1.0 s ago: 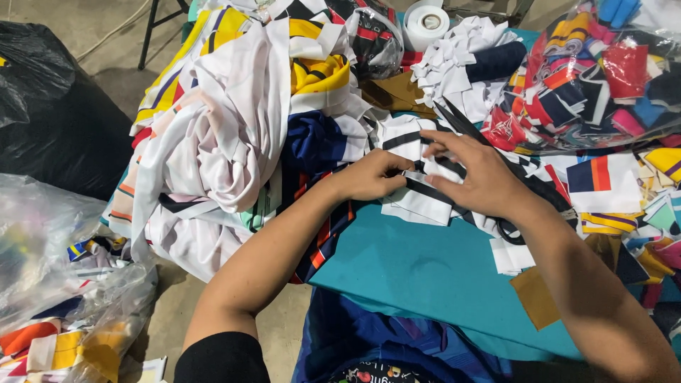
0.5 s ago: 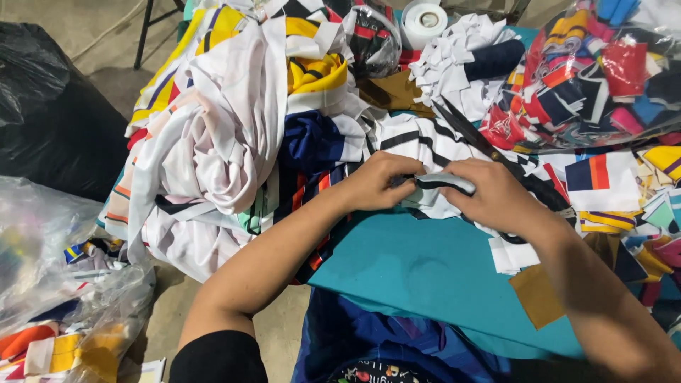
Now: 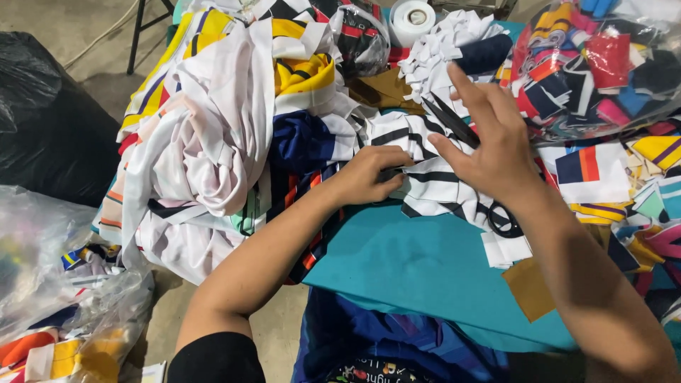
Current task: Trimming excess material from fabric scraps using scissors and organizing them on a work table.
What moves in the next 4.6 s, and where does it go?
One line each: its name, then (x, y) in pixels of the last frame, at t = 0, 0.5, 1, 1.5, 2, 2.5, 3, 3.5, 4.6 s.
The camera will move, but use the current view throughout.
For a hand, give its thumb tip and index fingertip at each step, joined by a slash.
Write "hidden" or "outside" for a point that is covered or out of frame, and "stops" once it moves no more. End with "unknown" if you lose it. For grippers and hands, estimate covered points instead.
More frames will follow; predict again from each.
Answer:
white fabric with black stripes: (421, 181) (427, 176) (424, 178) (430, 185) (430, 195) (431, 182) (422, 184) (423, 190) (423, 193)
left hand: (403, 174)/(415, 170) (409, 173)/(419, 174) (410, 182)/(417, 178) (412, 185)/(415, 179) (412, 202)/(415, 188) (413, 183)/(419, 172) (419, 189)/(422, 185) (414, 194)/(414, 187) (411, 200)/(419, 187)
right hand: (433, 134)/(455, 73) (436, 185)/(428, 171) (441, 187)/(432, 166) (443, 196)/(448, 189) (448, 201)/(456, 201) (453, 197)/(448, 171) (432, 197)/(426, 174) (433, 200)/(434, 193) (425, 204)/(427, 190)

